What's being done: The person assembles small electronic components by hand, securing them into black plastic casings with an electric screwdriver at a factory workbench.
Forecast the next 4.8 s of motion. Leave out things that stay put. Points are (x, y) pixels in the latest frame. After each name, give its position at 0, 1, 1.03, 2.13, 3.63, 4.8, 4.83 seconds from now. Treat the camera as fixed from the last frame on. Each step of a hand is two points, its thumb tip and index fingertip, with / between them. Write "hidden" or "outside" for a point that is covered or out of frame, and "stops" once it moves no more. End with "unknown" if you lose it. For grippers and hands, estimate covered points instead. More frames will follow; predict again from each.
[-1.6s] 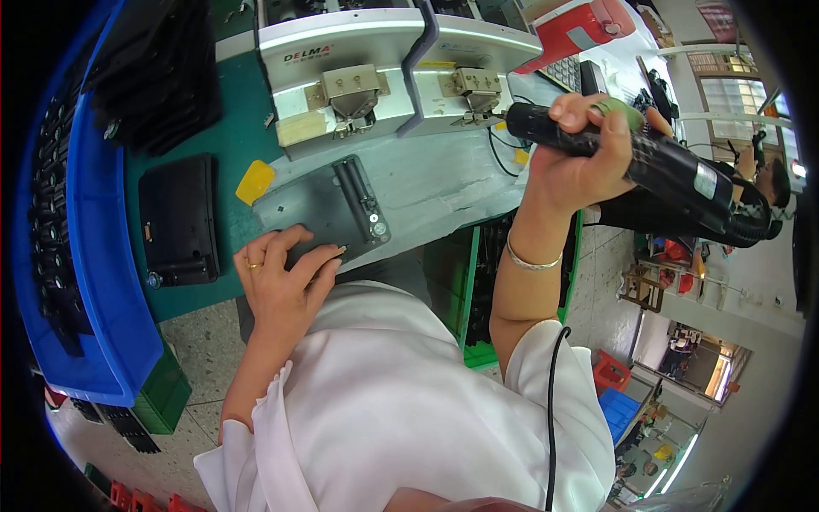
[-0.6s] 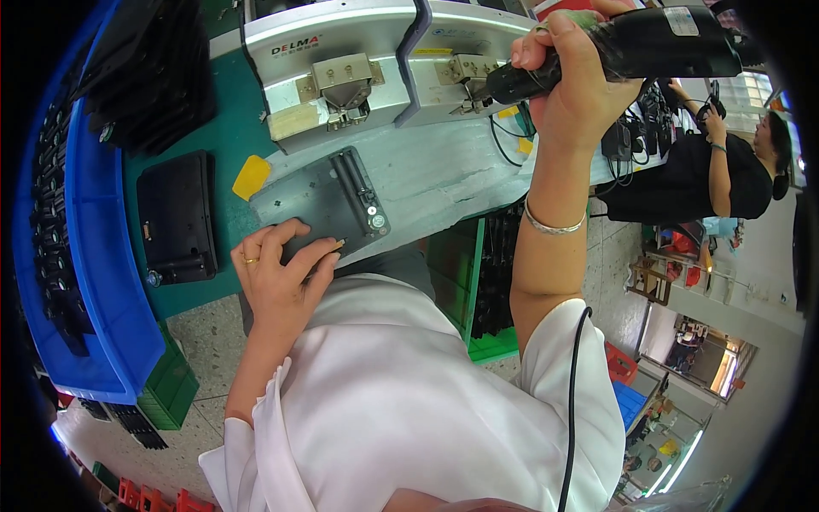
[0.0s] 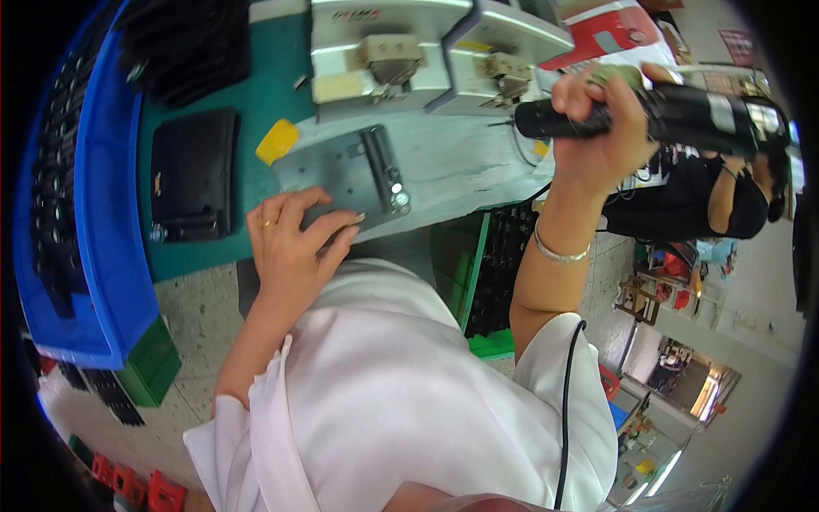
black electric screwdriver: (644, 115) (471, 225) (478, 232) (535, 191) (555, 169) (564, 195) (561, 192)
black plastic casing with round component: (340, 179) (340, 183) (339, 183) (344, 176) (345, 183) (189, 193) (178, 195)
left hand: (347, 234)/(345, 218) (358, 242)/(345, 223) (364, 244)/(351, 225) (373, 228)/(352, 207) (369, 226)/(338, 156) (220, 271)/(142, 201) (206, 279)/(136, 203)
right hand: (615, 84)/(642, 58) (364, 232)/(412, 169) (367, 236)/(410, 180) (497, 167)/(532, 111) (518, 153)/(545, 107) (557, 184)/(588, 134) (553, 182)/(584, 132)

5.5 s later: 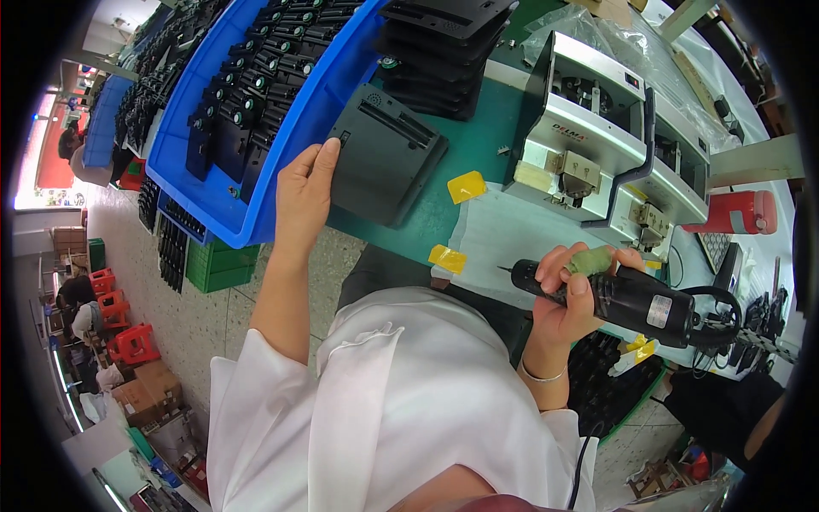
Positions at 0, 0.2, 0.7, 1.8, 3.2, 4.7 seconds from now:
black electric screwdriver: (610, 298) (616, 299) (609, 297) (633, 301) (628, 288) (623, 309)
black plastic casing with round component: (379, 154) (387, 152) (399, 154) (387, 164) stops
left hand: (330, 139)/(346, 159) (352, 147)/(344, 160) (433, 183)/(394, 117) (205, 145)/(182, 128) (196, 143)/(197, 139) (209, 116)/(192, 107)
right hand: (578, 277)/(623, 246) (589, 279)/(633, 256) (586, 277)/(629, 252) (615, 275)/(645, 252) (615, 263)/(646, 242) (609, 285)/(644, 263)

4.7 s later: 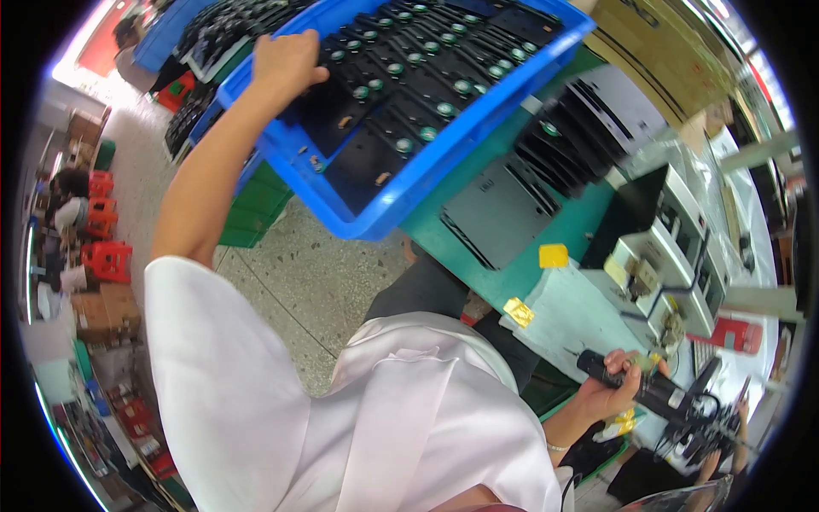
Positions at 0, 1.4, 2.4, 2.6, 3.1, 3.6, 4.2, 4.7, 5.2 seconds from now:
black electric screwdriver: (639, 385) (702, 355) (697, 340) (673, 377) (653, 384) (650, 383) (644, 379) (658, 375) (699, 345)
black plastic casing with round component: (302, 87) (544, 310) (553, 308) (550, 306) (547, 305) (550, 305) (549, 305) (550, 305) (551, 298)
left hand: (318, 71)/(304, 52) (549, 358)/(554, 352) (520, 345)/(549, 312) (519, 352)/(544, 335) (533, 351)/(558, 350) (549, 351)/(561, 350) (548, 351)/(558, 352) (546, 348)/(559, 350) (547, 341)/(565, 342)
right hand: (636, 365)/(661, 355) (703, 324)/(732, 325) (698, 326)/(716, 305) (675, 370)/(708, 347) (650, 370)/(685, 357) (648, 370)/(683, 357) (635, 352)/(667, 354) (649, 356)/(682, 348) (699, 312)/(730, 317)

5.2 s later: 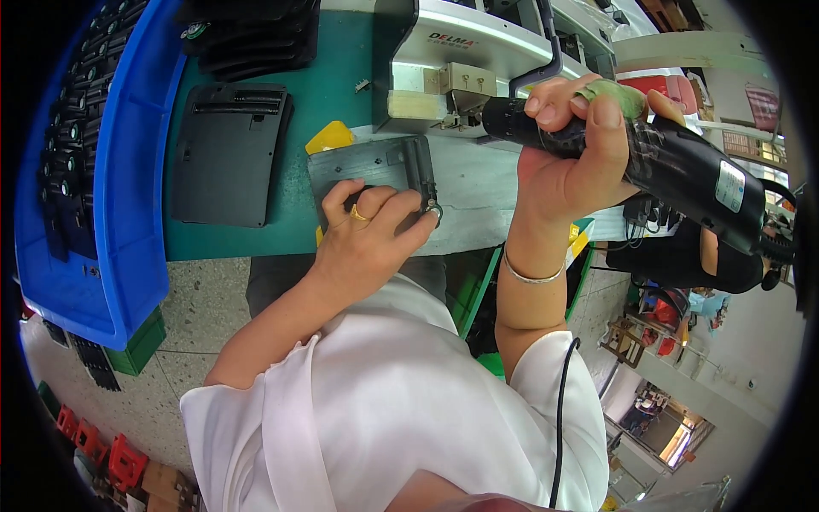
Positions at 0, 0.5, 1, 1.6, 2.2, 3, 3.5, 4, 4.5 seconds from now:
black electric screwdriver: (630, 148) (610, 83) (579, 251) (573, 247) (570, 248) (588, 266) (590, 279) stops
left hand: (406, 234)/(427, 223) (406, 228)/(424, 221) (398, 231)/(430, 218) (397, 229)/(430, 218) (397, 232)/(431, 217) (425, 244)/(432, 223) stops
right hand: (600, 97)/(660, 86) (588, 80)/(627, 25) (551, 246)/(594, 181) (536, 241)/(580, 183) (547, 243)/(593, 188) (581, 269)/(628, 221) (583, 283)/(634, 236) stops

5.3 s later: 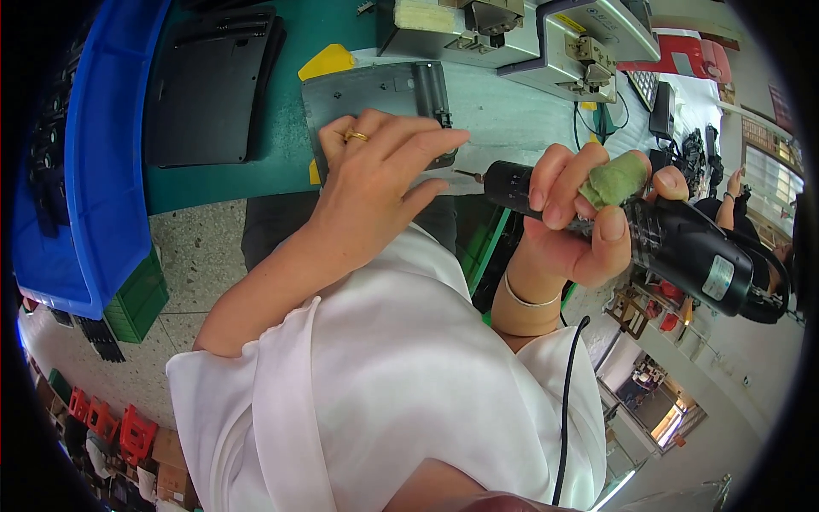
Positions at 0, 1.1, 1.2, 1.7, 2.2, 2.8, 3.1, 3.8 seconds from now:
black electric screwdriver: (627, 227) (594, 193) (591, 205) (713, 207) (715, 165) (715, 124) (660, 183) (580, 182)
left hand: (432, 183)/(456, 157) (422, 172)/(446, 151) (423, 173)/(447, 152) (419, 178)/(440, 161) (419, 177)/(439, 159) (372, 184)/(385, 153) (370, 187)/(387, 164) (370, 187)/(386, 167)
right hand: (625, 234)/(678, 173) (528, 154)/(604, 130) (530, 159)/(607, 135) (721, 179)/(744, 176) (703, 122)/(738, 135) (694, 82)/(725, 81) (658, 173)/(702, 124) (498, 151)/(573, 104)

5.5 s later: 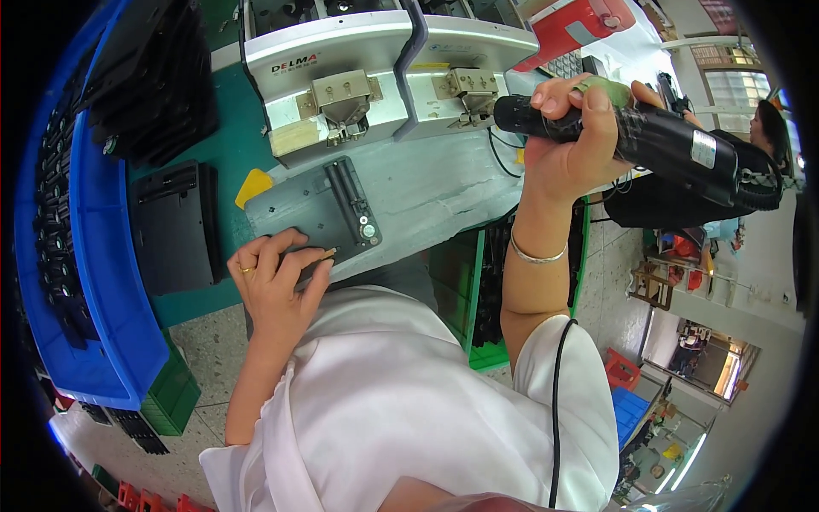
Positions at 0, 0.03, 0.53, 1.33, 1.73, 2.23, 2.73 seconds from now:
black electric screwdriver: (623, 132) (622, 130) (589, 42) (437, 233) (418, 245) (379, 268) (335, 297)
right hand: (593, 93)/(639, 81) (592, 91)/(637, 79) (550, 5)/outside (435, 220)/(469, 118) (398, 239)/(440, 141) (326, 271)/(385, 176) (278, 295)/(340, 212)

